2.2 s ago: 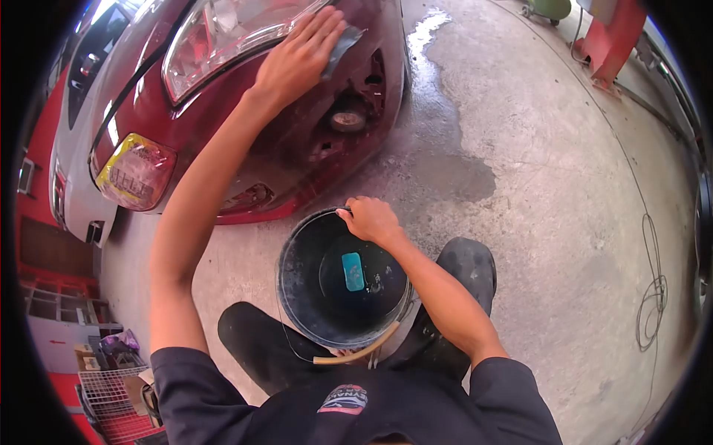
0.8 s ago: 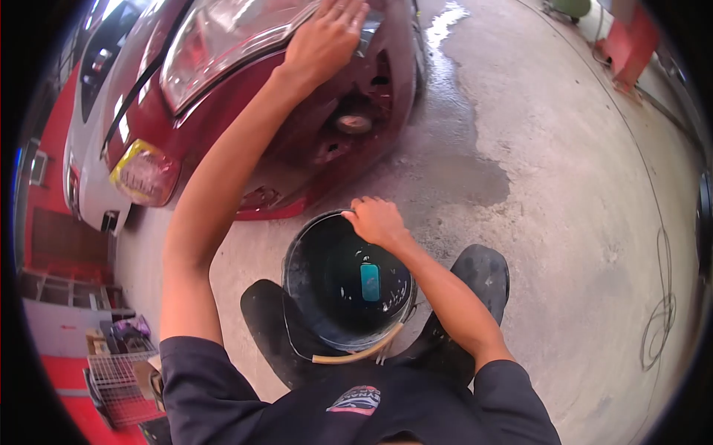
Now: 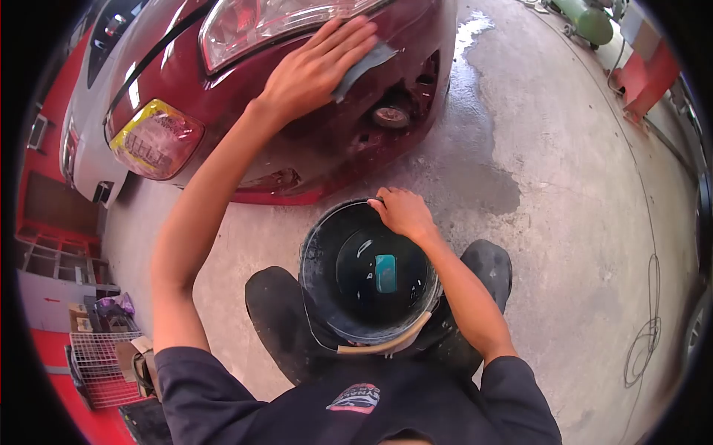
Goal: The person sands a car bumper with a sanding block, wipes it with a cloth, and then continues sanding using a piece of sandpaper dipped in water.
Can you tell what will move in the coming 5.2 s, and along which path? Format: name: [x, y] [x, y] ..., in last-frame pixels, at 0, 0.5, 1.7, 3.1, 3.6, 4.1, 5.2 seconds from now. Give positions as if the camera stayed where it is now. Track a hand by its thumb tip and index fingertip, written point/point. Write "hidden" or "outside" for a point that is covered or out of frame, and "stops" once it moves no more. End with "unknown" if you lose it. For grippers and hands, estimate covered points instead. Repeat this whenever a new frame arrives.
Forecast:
gray sandpaper-wrapped sanding block: [360, 67] [324, 92] [424, 33] [276, 118] [307, 87] [280, 102] [281, 104]
left hand: [334, 71]/[375, 35] [317, 89]/[345, 51] [411, 28]/[431, 6] [265, 122]/[269, 88] [293, 96]/[307, 53] [266, 114]/[275, 76] [267, 112]/[283, 72]

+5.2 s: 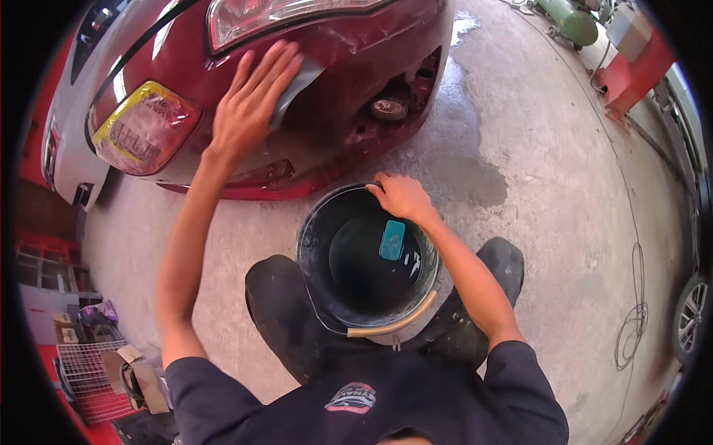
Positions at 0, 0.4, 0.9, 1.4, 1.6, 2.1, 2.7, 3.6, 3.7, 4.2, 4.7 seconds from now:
gray sandpaper-wrapped sanding block: [291, 87] [264, 107] [284, 93] [375, 54] [315, 92] [388, 63] [326, 90] [300, 92] [337, 56] [281, 102] [278, 104]
left hand: [274, 96]/[298, 54] [252, 114]/[265, 71] [272, 98]/[292, 57] [351, 64]/[382, 29] [299, 93]/[326, 58] [364, 64]/[397, 35] [322, 85]/[353, 50] [289, 99]/[299, 60] [313, 76]/[330, 34] [276, 117]/[278, 70] [264, 107]/[274, 69]

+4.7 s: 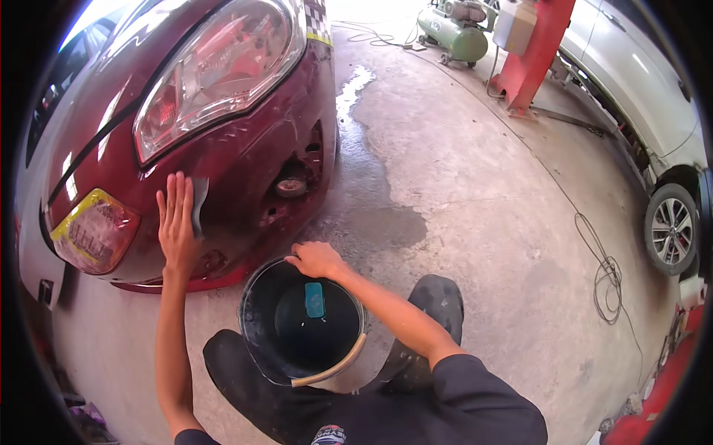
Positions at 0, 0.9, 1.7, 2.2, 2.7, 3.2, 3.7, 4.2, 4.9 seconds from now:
gray sandpaper-wrapped sanding block: [196, 205] [273, 247] [313, 307] [290, 309] [234, 185] [261, 150] [288, 105] [317, 92] [317, 92]
left hand: [187, 209]/[188, 177] [265, 242]/[284, 230] [244, 290]/[237, 281] [254, 260]/[256, 254] [121, 84]/[114, 70] [116, 89]/[113, 74] stops
right hand: [288, 259]/[297, 254] [317, 211]/[282, 219] [306, 307]/[307, 306] [272, 309]/[283, 313] [214, 186]/[250, 169] [242, 161]/[277, 138] [277, 105]/[307, 85] [305, 92]/[323, 84] [306, 82]/[319, 84]

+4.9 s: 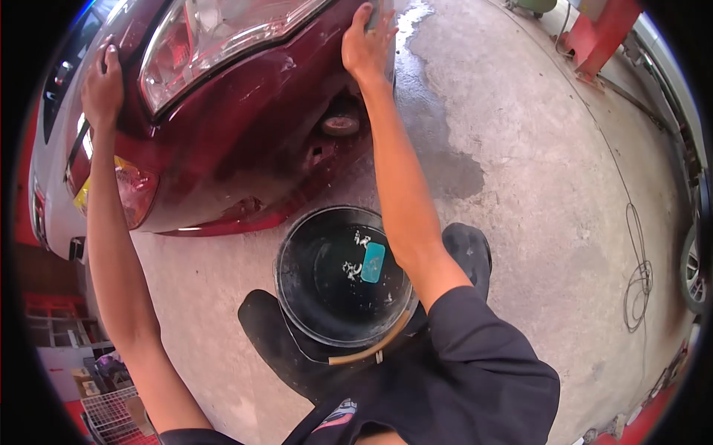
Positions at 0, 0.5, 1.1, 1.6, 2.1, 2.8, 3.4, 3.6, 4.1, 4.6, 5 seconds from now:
gray sandpaper-wrapped sanding block: [375, 18] [343, 41] [375, 23] [350, 58] [248, 157] [346, 52] [267, 119] [355, 28] [283, 98] [327, 41] [333, 27]
left hand: [112, 46]/[107, 38] [111, 50]/[104, 42] [111, 50]/[105, 40] [106, 55]/[104, 47] [102, 61]/[101, 56] [102, 61]/[102, 52] [106, 55]/[102, 43] stops
right hand: [362, 5]/[377, 10] [316, 47]/[359, 23] [363, 15]/[387, 10] [331, 50]/[372, 41] [230, 157]/[281, 128] [325, 50]/[367, 41] [256, 117]/[304, 82] [337, 26]/[375, 15] [270, 95]/[318, 60] [310, 41]/[352, 13] [310, 33]/[354, 4]

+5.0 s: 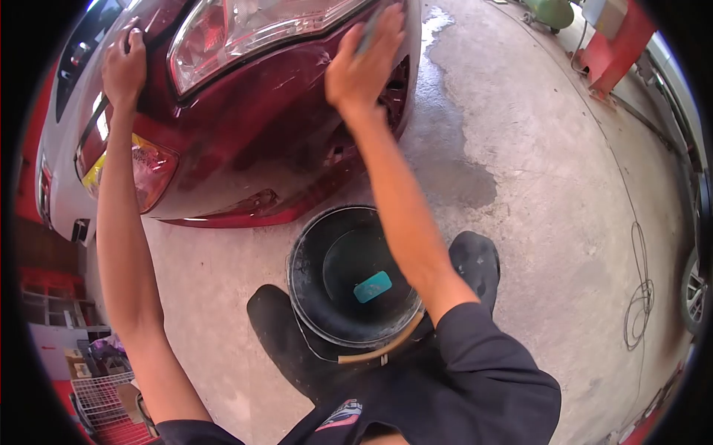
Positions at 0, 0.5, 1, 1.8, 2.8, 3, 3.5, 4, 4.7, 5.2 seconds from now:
gray sandpaper-wrapped sanding block: [371, 28] [397, 29] [303, 105] [246, 129] [340, 63] [413, 23] [404, 48] [320, 105] [348, 91] [258, 144]
left hand: [136, 29]/[132, 17] [131, 30]/[130, 21] [128, 38]/[127, 29] [127, 41]/[126, 33] [136, 28]/[130, 17] [133, 31]/[129, 19] [136, 31]/[132, 18] [135, 30]/[131, 19] [132, 34]/[131, 27] [129, 36]/[125, 30]
right hand: [349, 31]/[393, 7] [366, 34]/[407, 26] [276, 107]/[331, 84] [231, 154]/[260, 109] [316, 68]/[364, 41] [388, 29]/[414, 27] [384, 42]/[415, 44] [295, 114]/[345, 88] [324, 87]/[375, 77] [239, 147]/[284, 119]

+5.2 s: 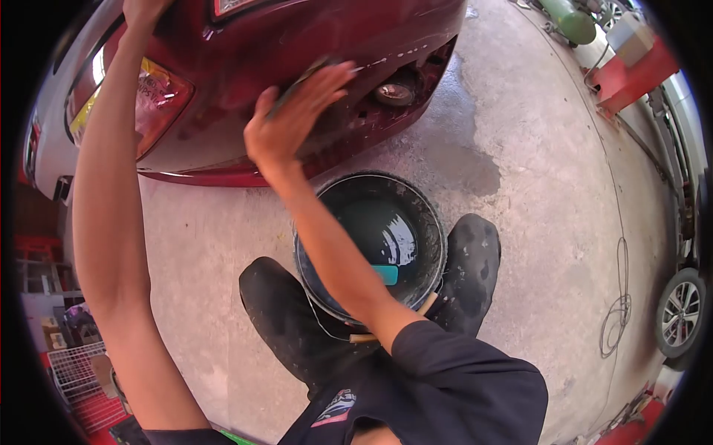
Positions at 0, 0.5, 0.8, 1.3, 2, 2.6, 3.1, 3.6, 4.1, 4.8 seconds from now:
gray sandpaper-wrapped sanding block: [299, 86] [334, 68] [343, 64] [374, 52] [396, 55] [441, 157] [423, 161] [436, 175] [435, 152] [445, 158]
blue cloth: hidden hidden hidden hidden hidden hidden hidden hidden [412, 205] [340, 174]
right hand: [275, 86]/[335, 64] [309, 68]/[372, 49] [319, 64]/[377, 43] [350, 53]/[406, 39] [373, 43]/[426, 53] [439, 170]/[437, 158] [416, 188]/[411, 184] [434, 185]/[428, 190] [441, 160]/[405, 160] [455, 168]/[425, 169]

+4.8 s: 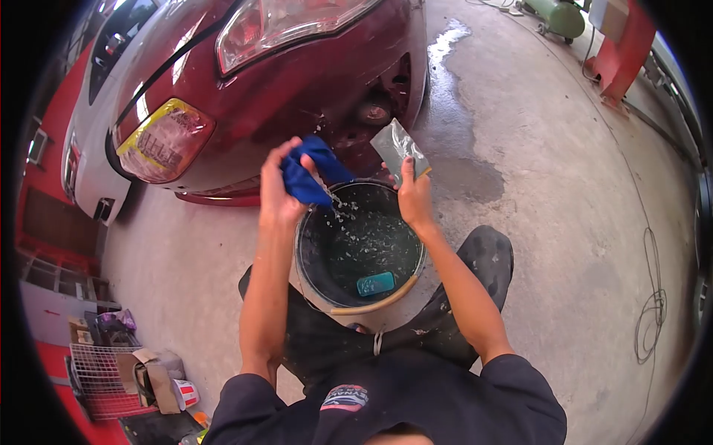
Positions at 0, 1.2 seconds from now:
blue cloth: [312, 171] [399, 44]
left hand: [286, 142]/[294, 140] [393, 70]/[410, 56]
right hand: [405, 158]/[389, 166] [396, 170]/[399, 177]

